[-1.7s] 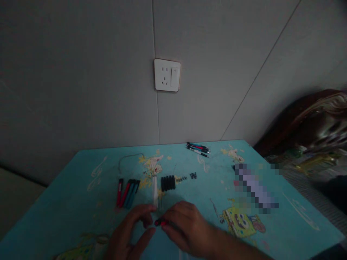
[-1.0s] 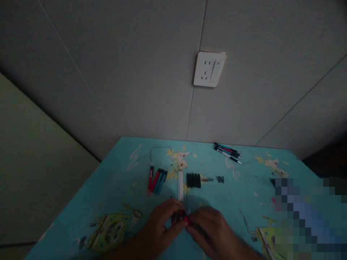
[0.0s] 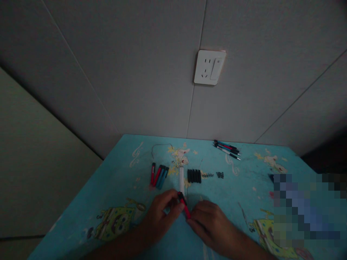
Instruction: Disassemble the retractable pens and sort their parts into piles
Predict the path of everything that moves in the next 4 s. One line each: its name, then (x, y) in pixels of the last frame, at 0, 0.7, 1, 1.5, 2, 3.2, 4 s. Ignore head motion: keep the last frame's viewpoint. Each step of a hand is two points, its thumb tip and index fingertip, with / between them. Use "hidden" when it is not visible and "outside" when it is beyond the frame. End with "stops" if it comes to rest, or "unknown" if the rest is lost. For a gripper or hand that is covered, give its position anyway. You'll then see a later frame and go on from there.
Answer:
red pen barrel: (185, 207) (185, 207) (185, 207) (185, 208) (185, 208) (147, 169) (151, 171)
left hand: (182, 205)/(181, 208) (183, 206)/(183, 207) (182, 206)/(183, 207) (183, 206)/(183, 208) (183, 205)/(184, 200) (151, 168)/(152, 163) (153, 171)/(156, 165)

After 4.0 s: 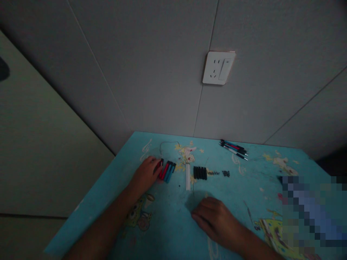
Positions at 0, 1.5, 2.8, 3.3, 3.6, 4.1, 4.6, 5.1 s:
white pen barrel: (233, 151) (231, 152) (191, 200) (191, 202) (192, 205) (190, 201) (189, 196) (187, 196)
black pen grip: (240, 155) (239, 158) (199, 198) (198, 202) (197, 205) (196, 200) (195, 195) (193, 196)
left hand: (161, 166)/(163, 162) (173, 179)/(176, 166) (186, 204)/(192, 198) (184, 204)/(191, 202) (187, 211)/(190, 209) (185, 205)/(189, 204) (185, 201)/(189, 198) (184, 201)/(189, 197)
right hand: (196, 218)/(194, 221) (245, 162)/(243, 160) (206, 198)/(209, 208) (204, 203)/(210, 211) (201, 207)/(208, 215) (202, 205)/(201, 203) (206, 201)/(198, 197) (226, 174)/(222, 170)

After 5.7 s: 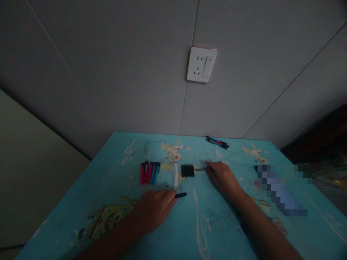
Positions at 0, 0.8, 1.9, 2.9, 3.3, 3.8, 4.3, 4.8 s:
white pen barrel: (175, 196) (178, 203) (176, 202) hidden hidden hidden hidden hidden
black pen grip: (181, 195) (183, 202) (183, 201) (196, 187) (200, 180) (202, 184) hidden hidden
white ink refill: hidden hidden hidden (185, 189) (175, 182) stops
left hand: (173, 201)/(175, 198) (178, 205)/(175, 205) (176, 206)/(176, 202) (167, 197)/(178, 189) (167, 188)/(170, 186) (167, 188)/(170, 187) stops
right hand: (209, 171)/(205, 163) (185, 202)/(189, 209) (183, 208)/(182, 200) (195, 190)/(191, 187) (201, 183)/(195, 177) (200, 187)/(197, 185) (186, 177)/(182, 174) (181, 177)/(178, 172)

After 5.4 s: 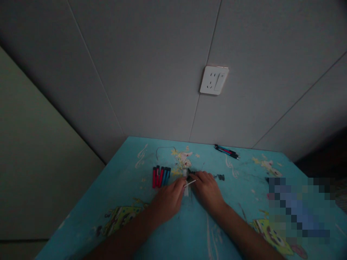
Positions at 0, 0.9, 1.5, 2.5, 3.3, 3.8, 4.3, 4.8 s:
white ink refill: (189, 183) (185, 177) (189, 180) hidden (196, 202) (201, 180) (183, 185) (184, 182)
right hand: (193, 182)/(190, 176) (189, 184)/(188, 184) (217, 203)/(215, 202) (228, 180)/(228, 183) (207, 204)/(202, 197) (215, 191)/(214, 190) (184, 172)/(185, 170) (204, 192)/(197, 190)

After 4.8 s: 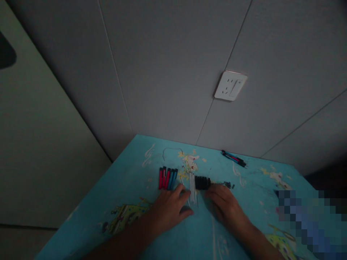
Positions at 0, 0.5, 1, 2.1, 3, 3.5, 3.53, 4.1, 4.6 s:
white pen barrel: hidden hidden hidden (206, 203) (185, 186) (186, 181) stops
left hand: (190, 211)/(191, 195) (190, 202)/(191, 192) (202, 236)/(208, 199) (191, 201)/(190, 196) (182, 176)/(183, 173) (186, 192)/(189, 184) (185, 191)/(189, 184) (183, 191)/(187, 183) (179, 187)/(183, 181)
right hand: (212, 199)/(205, 196) (215, 212)/(208, 211) (203, 227)/(198, 218) (202, 215)/(200, 216) (204, 216)/(200, 218) (205, 179)/(201, 179) (203, 175)/(201, 174) (195, 162)/(193, 162) (196, 161)/(193, 159)

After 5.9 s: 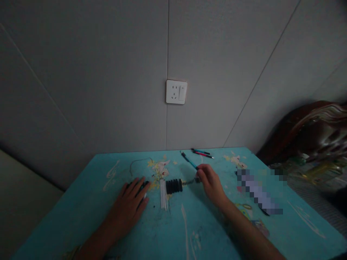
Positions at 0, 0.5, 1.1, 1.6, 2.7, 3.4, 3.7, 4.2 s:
blue retractable pen: (191, 163) (170, 205) (171, 210) (169, 214) (170, 221) (167, 226) (167, 221) (167, 220)
left hand: (146, 199)/(151, 184) (148, 204)/(155, 188) (157, 217)/(157, 216) (156, 217)/(150, 230) (166, 231)/(172, 215) (168, 228)/(168, 229) (167, 224)/(166, 223) (168, 223)/(167, 222)
right hand: (201, 171)/(198, 169) (184, 204)/(180, 204) (186, 201)/(189, 217) (184, 212)/(184, 210) (177, 212)/(173, 220) (178, 228)/(169, 225) (175, 219)/(176, 225) (176, 224)/(170, 215)

